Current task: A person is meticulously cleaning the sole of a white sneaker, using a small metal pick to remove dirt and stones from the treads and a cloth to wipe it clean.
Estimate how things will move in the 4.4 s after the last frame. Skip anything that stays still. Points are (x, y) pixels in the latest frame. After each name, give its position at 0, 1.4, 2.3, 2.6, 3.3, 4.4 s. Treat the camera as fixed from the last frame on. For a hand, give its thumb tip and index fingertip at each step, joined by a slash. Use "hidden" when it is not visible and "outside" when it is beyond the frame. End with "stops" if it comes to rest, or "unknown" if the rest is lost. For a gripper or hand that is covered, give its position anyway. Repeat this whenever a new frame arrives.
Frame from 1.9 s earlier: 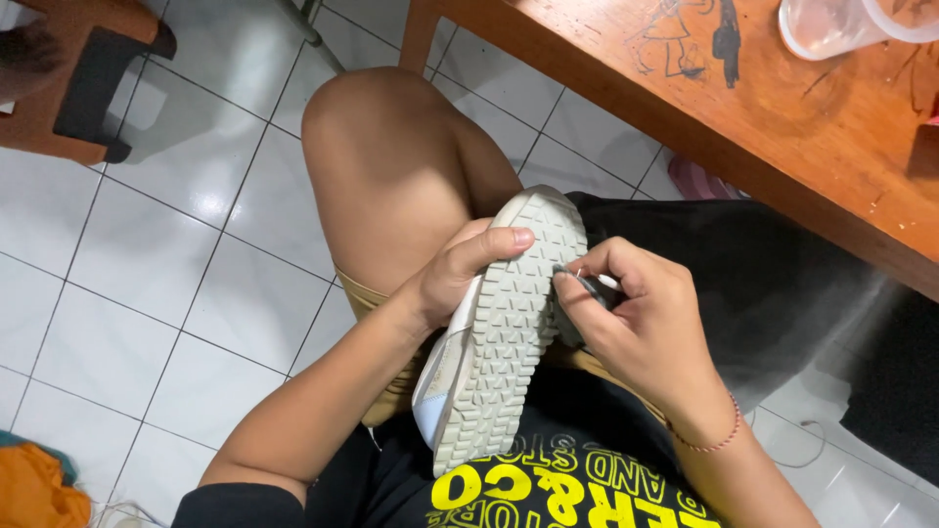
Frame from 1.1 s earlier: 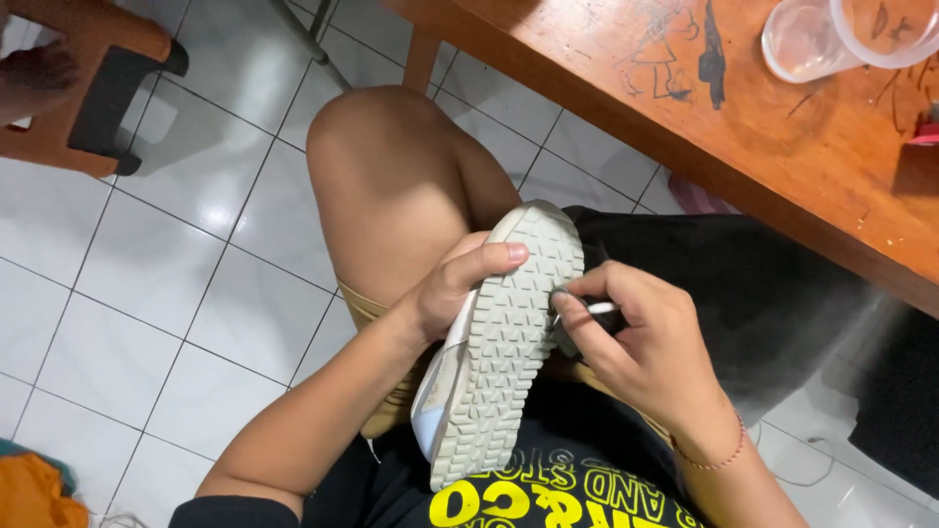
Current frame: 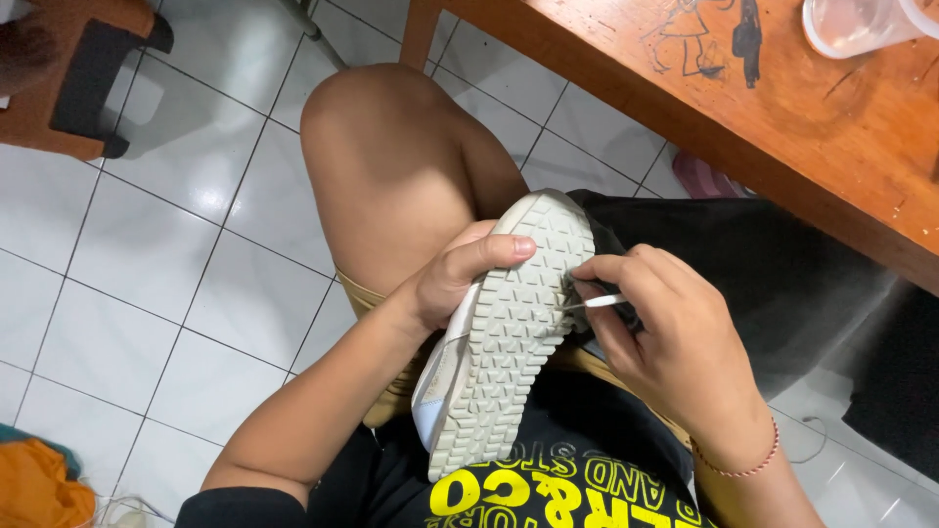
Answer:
small metal pick with white handle: (607, 301) (597, 303) (589, 305) (612, 281) (591, 289) (587, 292)
right hand: (598, 296)/(581, 275) (591, 301)/(583, 285) (583, 299)/(584, 282) (579, 278)/(568, 284) (581, 286)/(577, 277) (583, 294)/(579, 287)

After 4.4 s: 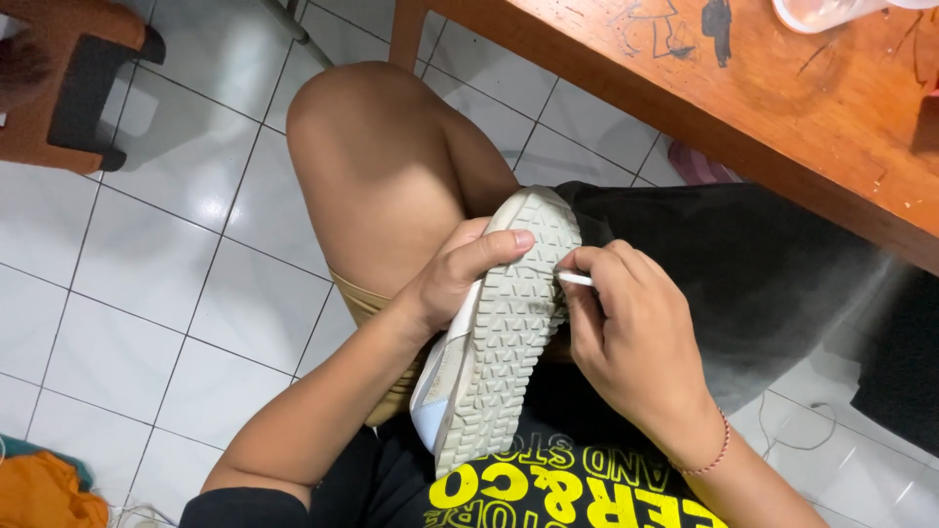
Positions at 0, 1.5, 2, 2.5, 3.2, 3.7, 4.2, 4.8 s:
small metal pick with white handle: (580, 279) (596, 274) (577, 270) (581, 280) (588, 279) (598, 281) (660, 248) (581, 291)
dark gray cloth: (590, 301) (596, 298) (588, 294) (592, 299) (600, 299) (605, 299) (608, 286) (587, 308)
right hand: (575, 281)/(571, 274) (586, 277)/(585, 270) (560, 270)/(557, 270) (579, 279)/(572, 267) (583, 275)/(577, 271) (581, 274)/(581, 275) (615, 252)/(608, 257) (597, 286)/(574, 275)

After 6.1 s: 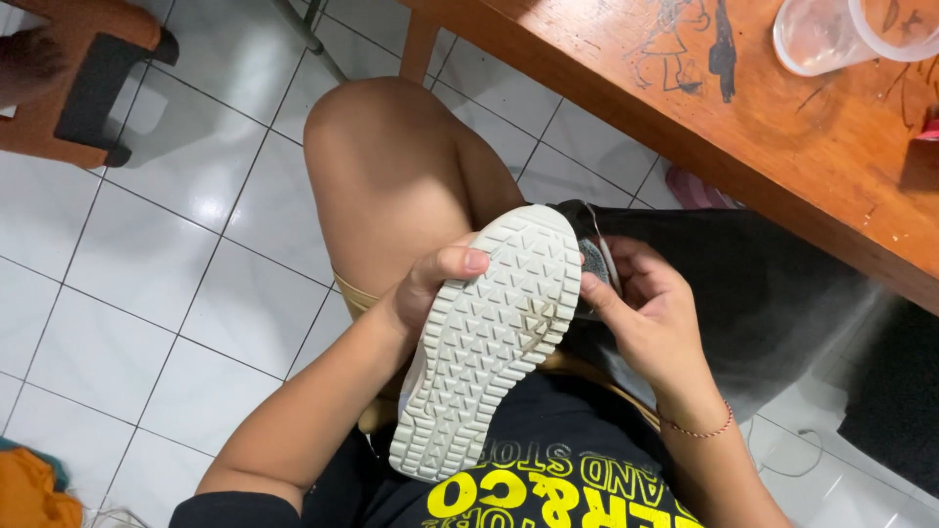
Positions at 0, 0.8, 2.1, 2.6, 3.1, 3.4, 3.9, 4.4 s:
small metal pick with white handle: (607, 258) (639, 301) (600, 304) (603, 309) (606, 308) (591, 303) (578, 310) (581, 318)
dark gray cloth: (594, 286) (613, 320) (594, 326) (593, 333) (600, 329) (591, 326) (589, 331) (584, 334)
left hand: (487, 267)/(553, 231) (516, 254)/(546, 274) (526, 251)/(544, 278) (530, 256)/(545, 280) (527, 254)/(549, 275) (524, 251)/(548, 275) (521, 249)/(547, 276) (523, 253)/(543, 283)
right hand: (568, 276)/(583, 243) (593, 294)/(600, 293) (582, 306)/(580, 283) (585, 308)/(583, 292) (596, 311)/(585, 288) (606, 307)/(583, 287) (581, 309)/(566, 294) (589, 311)/(571, 288)

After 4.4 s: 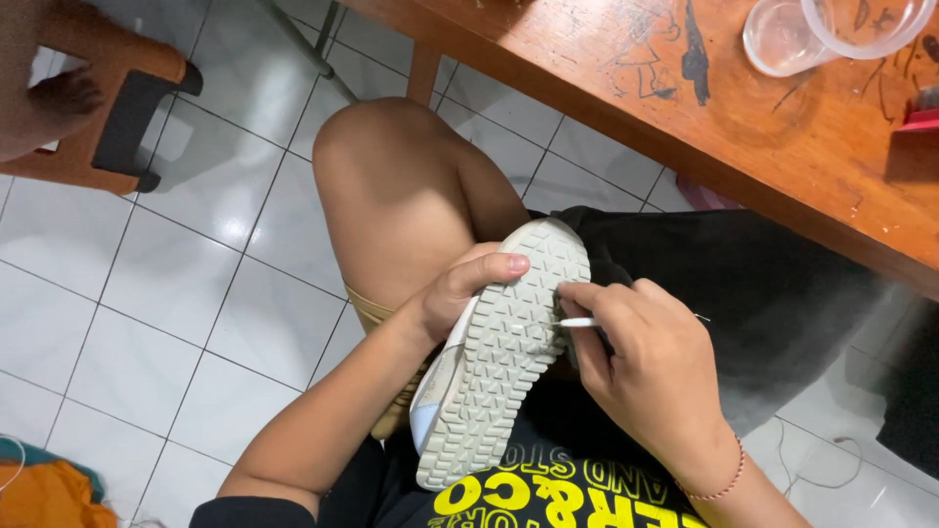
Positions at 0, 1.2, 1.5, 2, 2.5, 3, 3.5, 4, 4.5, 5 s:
small metal pick with white handle: (581, 323) (612, 314) (642, 304) (615, 307) (599, 304) (588, 298) (599, 304) (614, 288) (613, 302) (629, 293)
dark gray cloth: (584, 339) (602, 336) (614, 328) (615, 329) (603, 326) (597, 322) (612, 329) (623, 317) (622, 326) (636, 320)
right hand: (589, 316)/(570, 294) (584, 306)/(581, 294) (600, 311)/(600, 290) (581, 314)/(589, 297) (571, 302)/(581, 294) (562, 302)/(572, 294) (586, 309)/(583, 299) (595, 299)/(596, 283) (596, 308)/(598, 307) (604, 303)/(604, 291)

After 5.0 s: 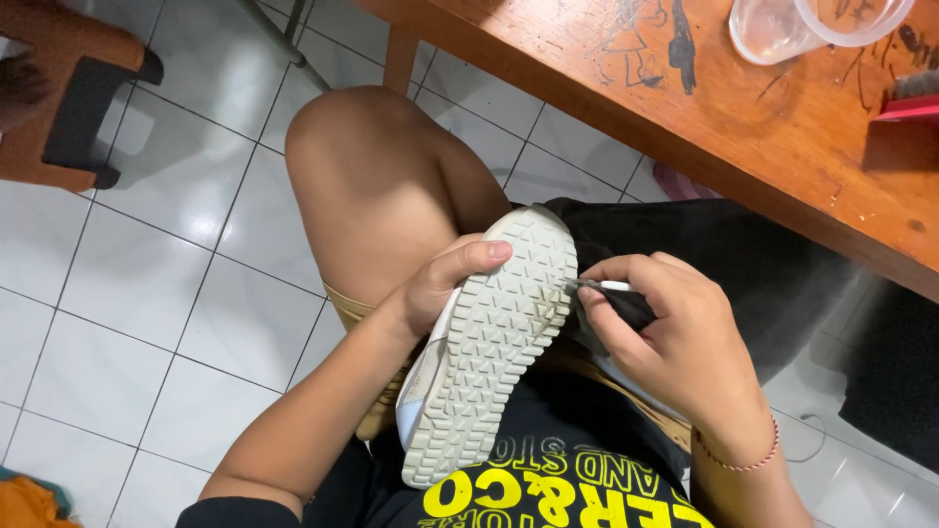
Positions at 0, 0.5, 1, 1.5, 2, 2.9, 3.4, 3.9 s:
white sneaker: (487, 345) (489, 345) (488, 346) (511, 361) (775, 397) (773, 415) (768, 414) (789, 430)
small metal pick with white handle: (613, 285) (605, 292) (612, 286) (691, 357) outside outside outside outside
dark gray cloth: (621, 311) (616, 317) (621, 313) (664, 356) (841, 448) (895, 436) (871, 426) (891, 460)
left hand: (504, 249)/(540, 275) (509, 250)/(544, 276) (508, 251)/(536, 277) (536, 260)/(544, 294) (842, 314)/(836, 314) (839, 331)/(844, 336) (835, 328)/(845, 338) (886, 363)/(855, 352)
right hand: (589, 295)/(589, 283) (586, 300)/(582, 296) (597, 300)/(595, 296) (650, 359)/(650, 358) (912, 437)/(916, 431) outside (914, 400)/(916, 388) (913, 414)/(908, 410)

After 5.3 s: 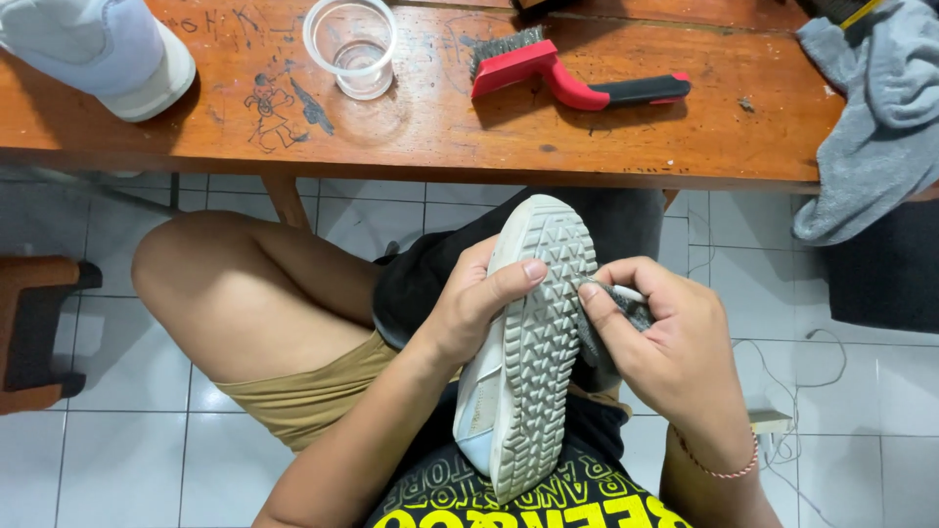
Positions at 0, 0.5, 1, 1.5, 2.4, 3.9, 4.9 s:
white sneaker: (527, 348) (527, 338) (527, 327) (480, 330) (383, 303) (415, 332) (316, 357)
small metal pick with white handle: (628, 293) (627, 287) (629, 268) (574, 270) (502, 270) (514, 295) (409, 302)
dark gray cloth: (605, 334) (601, 329) (598, 312) (557, 312) (480, 296) (505, 319) (399, 316)
left hand: (538, 265)/(554, 261) (544, 264)/(553, 263) (546, 254)/(556, 250) (473, 271)/(494, 250) (377, 273)/(416, 234) (414, 297)/(447, 259) (319, 312)/(340, 296)
right hand: (591, 291)/(594, 303) (590, 284)/(597, 300) (592, 263)/(602, 274) (539, 279)/(547, 278) (464, 273)/(472, 267) (478, 298)/(487, 289) (380, 314)/(387, 307)

